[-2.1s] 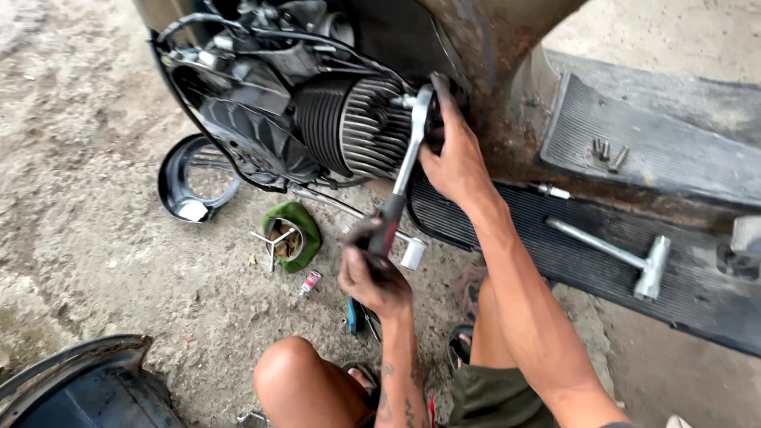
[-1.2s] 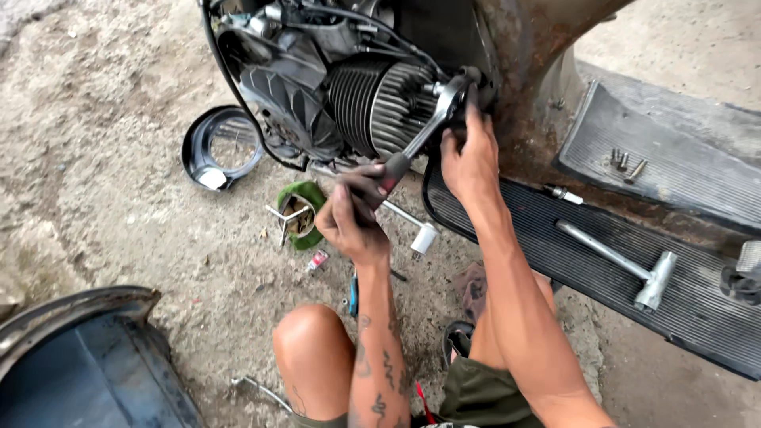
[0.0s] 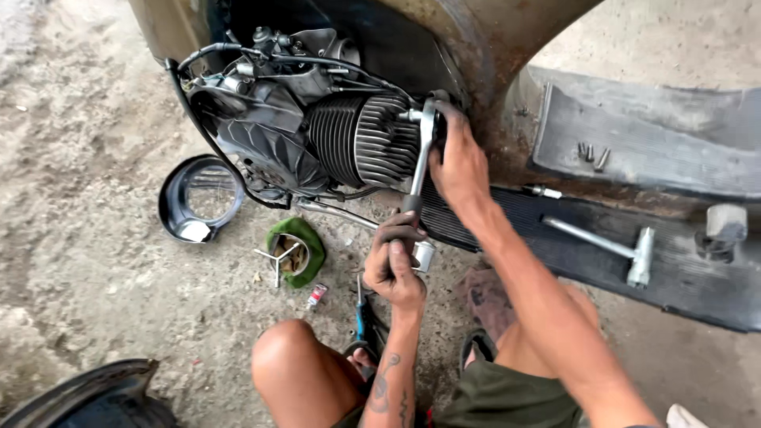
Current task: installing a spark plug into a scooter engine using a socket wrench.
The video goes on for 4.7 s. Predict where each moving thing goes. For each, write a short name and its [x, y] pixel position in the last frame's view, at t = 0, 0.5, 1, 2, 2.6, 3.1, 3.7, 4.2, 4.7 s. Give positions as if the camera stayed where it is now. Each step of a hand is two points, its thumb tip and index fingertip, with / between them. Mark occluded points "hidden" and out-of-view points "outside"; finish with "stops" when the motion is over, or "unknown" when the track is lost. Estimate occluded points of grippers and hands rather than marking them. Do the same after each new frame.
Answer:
ratchet socket wrench with black and red grip: [416, 190] [401, 58] [411, 190] [390, 132] [406, 197] [389, 70] [378, 107] [403, 202] [386, 77]
left hand: [396, 244]/[416, 270] outside/[404, 7] [390, 233]/[415, 254] [353, 83]/[388, 130] [364, 258]/[391, 278] outside/[387, 35] [305, 33]/[356, 95] [346, 257]/[386, 268] outside/[378, 32]
right hand: [431, 153]/[437, 110] [428, 133]/[445, 110] [433, 149]/[435, 106] [424, 149]/[439, 104] [429, 158]/[432, 105] [418, 143]/[437, 111] [420, 145]/[436, 101] [429, 152]/[429, 99] [419, 141]/[437, 112]

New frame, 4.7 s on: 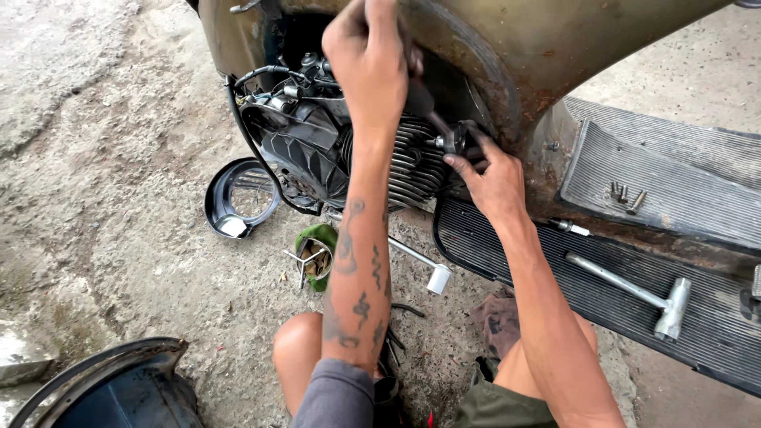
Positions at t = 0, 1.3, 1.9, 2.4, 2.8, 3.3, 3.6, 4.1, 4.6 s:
ratchet socket wrench with black and red grip: [419, 97] [424, 197] [417, 200] [423, 93] [422, 206] [422, 78] [415, 204] [420, 81] [411, 189]
left hand: outside/[409, 61] [363, 224]/[403, 247] [370, 217]/[400, 246] outside/[411, 52] [360, 247]/[392, 272] outside/[397, 34] [346, 242]/[375, 262] outside/[383, 30] [337, 205]/[377, 232]
right hand: [448, 157]/[469, 131] [459, 166]/[472, 123] [453, 167]/[469, 130] [450, 158]/[471, 136] [451, 171]/[469, 128] [445, 154]/[465, 148] [449, 175]/[466, 125] [446, 154]/[466, 149] [453, 170]/[470, 129]

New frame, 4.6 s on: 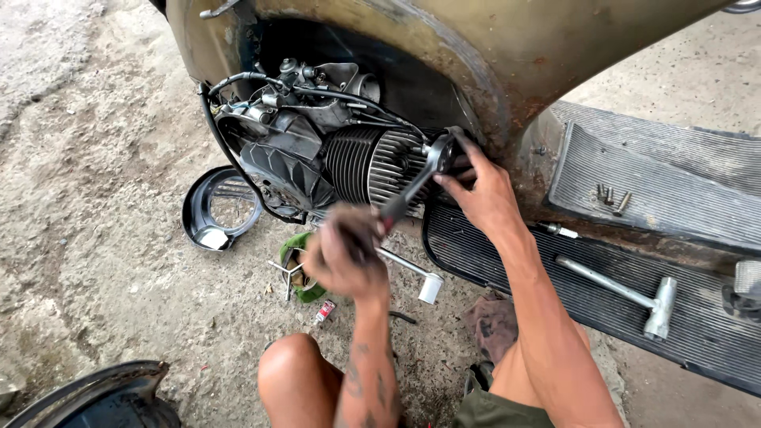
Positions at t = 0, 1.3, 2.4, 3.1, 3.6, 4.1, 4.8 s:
ratchet socket wrench with black and red grip: [401, 201] [410, 197] [408, 213] [408, 216] [407, 167] [404, 112] [398, 166]
left hand: [326, 224]/[368, 249] [363, 215]/[393, 238] [335, 246]/[371, 271] [336, 257]/[376, 285] [372, 151]/[398, 194] [357, 21]/[386, 85] [323, 148]/[373, 175]

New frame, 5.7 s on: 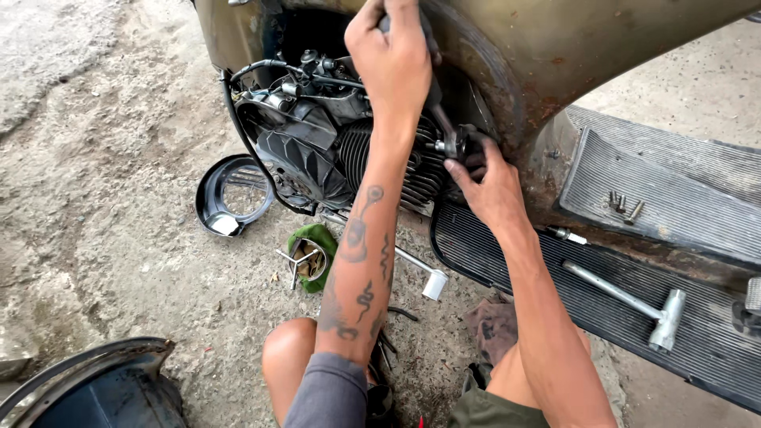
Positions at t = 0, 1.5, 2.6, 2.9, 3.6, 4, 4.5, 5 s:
ratchet socket wrench with black and red grip: [432, 95] [437, 118] [413, 213] [405, 165] [403, 196] [408, 165] [421, 106] [413, 216]
left hand: outside/[409, 46] [398, 32]/[416, 79] [345, 249]/[391, 254] [332, 154]/[377, 168] [338, 201]/[380, 223] [341, 159]/[390, 180] [374, 30]/[385, 62] [351, 271]/[387, 271]
right hand: [449, 164]/[467, 136] [444, 167]/[466, 143] [442, 182]/[463, 143] [441, 176]/[461, 138] [448, 179]/[463, 134] [444, 175]/[466, 137] [445, 172]/[462, 134] [442, 186]/[457, 139]

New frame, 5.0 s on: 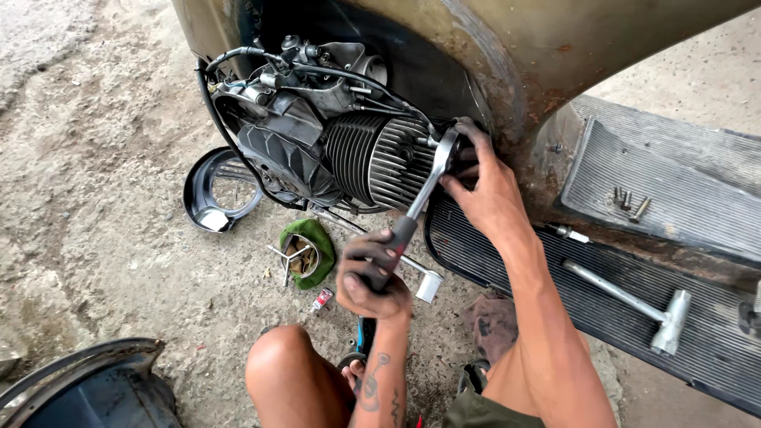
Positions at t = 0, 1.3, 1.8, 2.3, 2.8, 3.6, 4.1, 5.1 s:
ratchet socket wrench with black and red grip: [411, 214] [405, 187] [419, 94] [399, 199] [398, 196] [403, 208] [406, 93] [415, 217]
left hand: [344, 276]/[384, 274] [344, 202]/[383, 219] outside/[389, 38] [309, 237]/[357, 238] [331, 228]/[377, 231] [330, 258]/[372, 251] [331, 8]/[376, 55] [360, 273]/[397, 271]
right hand: [442, 180]/[458, 128] [442, 170]/[466, 132] [436, 158]/[464, 139] [442, 176]/[463, 131] [437, 170]/[463, 132] [440, 172]/[461, 123] [438, 155]/[462, 133] [444, 176]/[463, 134]

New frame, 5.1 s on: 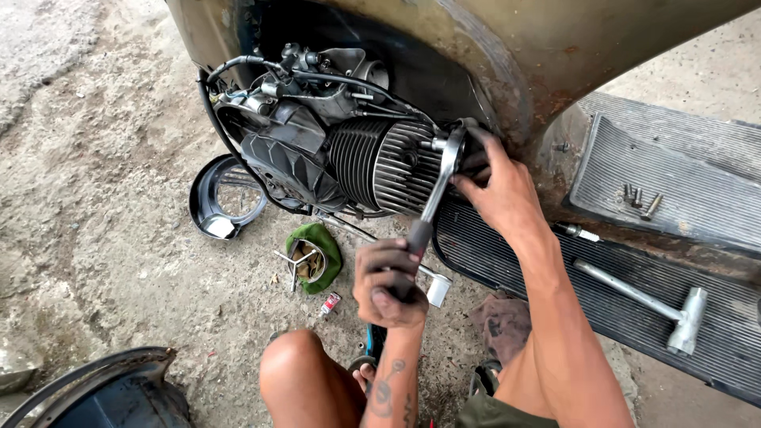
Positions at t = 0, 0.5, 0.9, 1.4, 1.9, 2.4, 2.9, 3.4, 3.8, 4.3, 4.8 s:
ratchet socket wrench with black and red grip: [426, 219] [438, 104] [415, 202] [421, 177] [434, 100] [415, 200] [404, 180] [420, 84] [416, 217] [411, 148] [414, 101]
left hand: [373, 278]/[409, 275] outside/[415, 50] [352, 243]/[393, 250] [387, 180]/[416, 199] outside/[409, 36] [337, 235]/[382, 244] [342, 198]/[383, 210] outside/[370, 19] [348, 282]/[386, 271] [342, 128]/[387, 148] [354, 17]/[381, 67]
right hand: [453, 176]/[471, 133] [447, 158]/[470, 153] [457, 173]/[474, 140] [459, 165]/[478, 139] [446, 160]/[469, 156] [459, 176]/[475, 141] [451, 170]/[472, 144] [442, 157]/[468, 156] [458, 174]/[474, 138] [453, 163]/[472, 146] [451, 159]/[469, 152]

